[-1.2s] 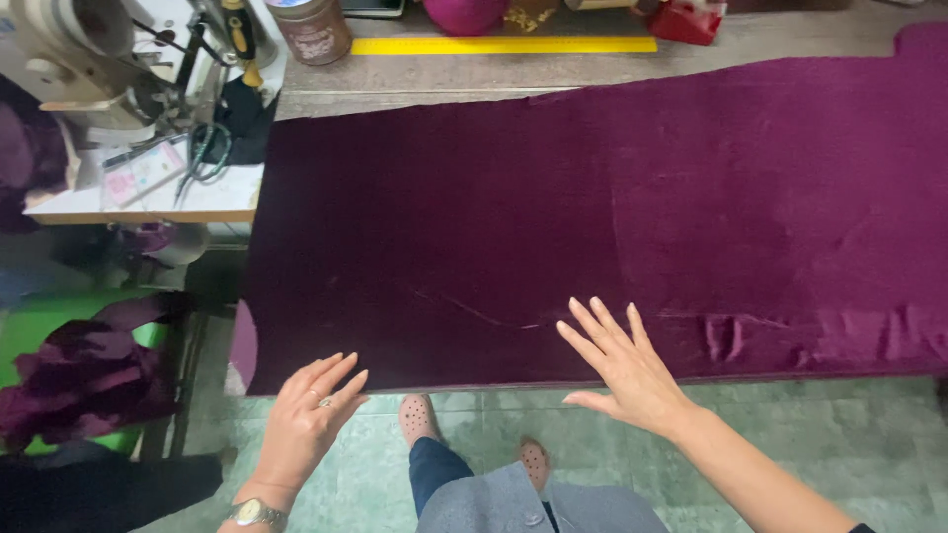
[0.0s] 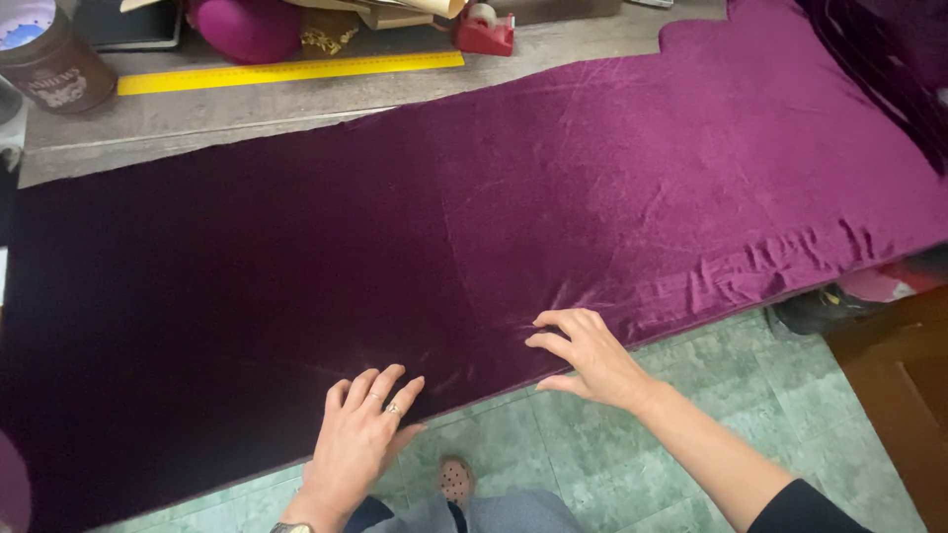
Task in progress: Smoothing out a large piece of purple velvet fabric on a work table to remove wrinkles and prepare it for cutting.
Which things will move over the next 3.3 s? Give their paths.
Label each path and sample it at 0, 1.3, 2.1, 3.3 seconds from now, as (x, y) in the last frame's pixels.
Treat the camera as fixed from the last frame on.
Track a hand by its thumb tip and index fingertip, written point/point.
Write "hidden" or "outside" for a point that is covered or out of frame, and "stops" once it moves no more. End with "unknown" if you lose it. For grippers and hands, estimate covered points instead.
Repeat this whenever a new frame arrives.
purple velvet fabric: (496, 244) (571, 211) (592, 211) (650, 182)
left hand: (421, 425)/(418, 379) (604, 361)/(603, 333) (599, 366)/(598, 316) (687, 331)/(697, 280)
right hand: (539, 392)/(531, 343) (683, 338)/(677, 310) (684, 344)/(676, 290) (842, 279)/(835, 233)

